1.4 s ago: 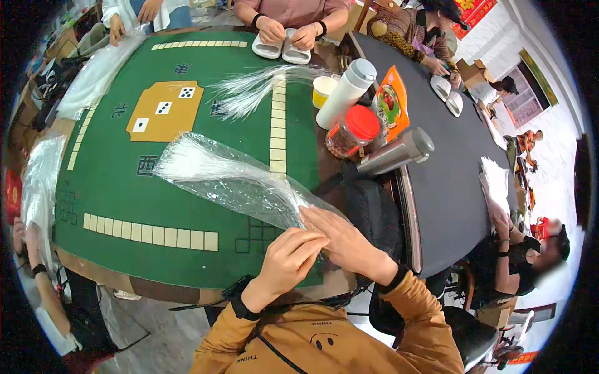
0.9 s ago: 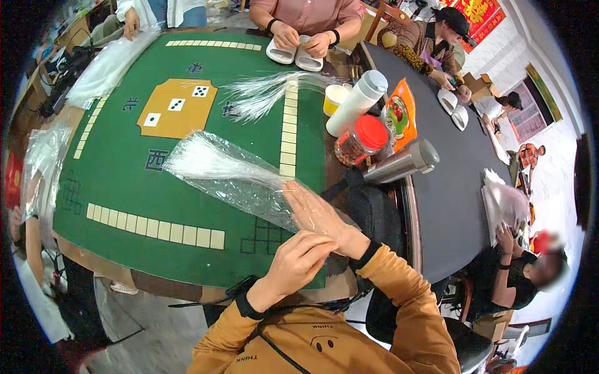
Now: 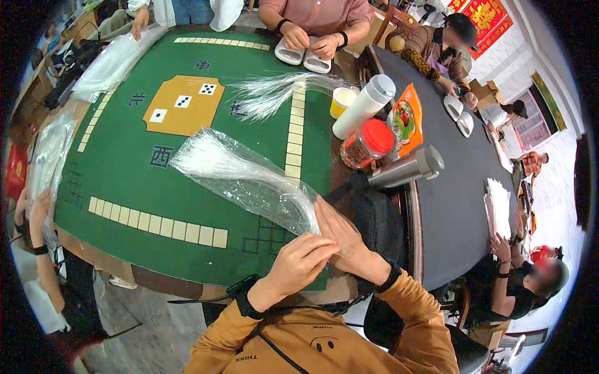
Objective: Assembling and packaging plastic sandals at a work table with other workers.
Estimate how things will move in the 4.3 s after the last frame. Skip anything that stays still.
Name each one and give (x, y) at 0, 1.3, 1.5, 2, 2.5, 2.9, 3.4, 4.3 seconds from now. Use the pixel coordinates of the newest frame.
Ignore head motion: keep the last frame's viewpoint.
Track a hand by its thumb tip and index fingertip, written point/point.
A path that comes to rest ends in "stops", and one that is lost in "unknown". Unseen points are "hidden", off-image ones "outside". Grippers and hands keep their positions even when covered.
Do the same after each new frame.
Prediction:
clear plastic bag of white tag strings: (251, 180) (256, 184) (252, 184) (256, 184) (255, 184) (254, 183) (257, 184) (265, 192)
left hand: (326, 256)/(336, 247) (256, 184)/(262, 170) (250, 174)/(254, 166) (254, 172)/(254, 170) (254, 175)/(256, 169) (256, 177)/(262, 167) stops
right hand: (320, 241)/(317, 207) (283, 201)/(270, 178) (281, 200)/(268, 178) (297, 220)/(287, 190) (295, 220)/(288, 190) (288, 213)/(279, 181) (286, 211)/(276, 180) (286, 213)/(278, 189)

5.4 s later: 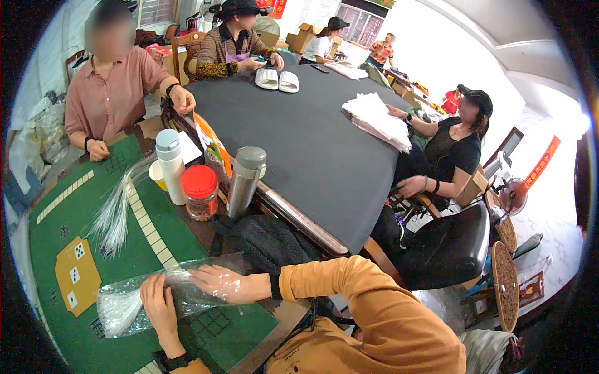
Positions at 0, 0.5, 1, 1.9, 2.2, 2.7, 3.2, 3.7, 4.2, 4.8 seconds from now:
clear plastic bag of white tag strings: (172, 294) (172, 294) (174, 293) (164, 281) (159, 283) (157, 286) (147, 287) (137, 289) (115, 283) (152, 260)
left hand: (167, 291)/(161, 278) (170, 292)/(165, 288) (177, 294)/(168, 285) (181, 293)/(166, 272) (183, 292)/(169, 272) (181, 290)/(174, 280) (174, 289)/(167, 279) (167, 287)/(157, 274) (150, 288)/(135, 272) (170, 290)/(161, 275)
right hand: (218, 291)/(193, 278) (214, 294)/(189, 278) (253, 289)/(249, 280) (233, 255)/(223, 243) (205, 252)/(194, 228) (219, 284)/(197, 252) (202, 266)/(187, 257) (190, 258)/(178, 247) (163, 262)/(143, 249) (206, 248)/(195, 232)

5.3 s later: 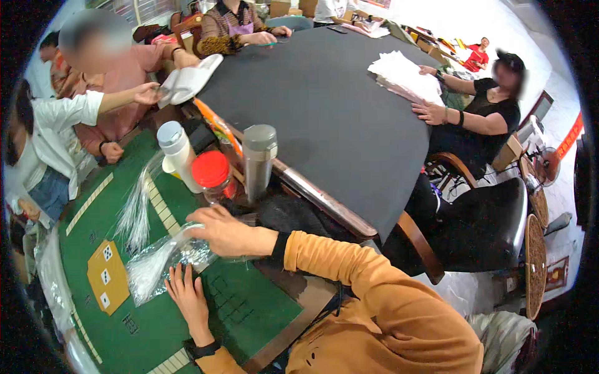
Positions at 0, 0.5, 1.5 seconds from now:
left hand: (196, 279)/(188, 267) (198, 278)/(188, 264) (200, 296)/(194, 282)
right hand: (211, 240)/(193, 230) (231, 246)/(221, 239) (322, 284)/(309, 275)

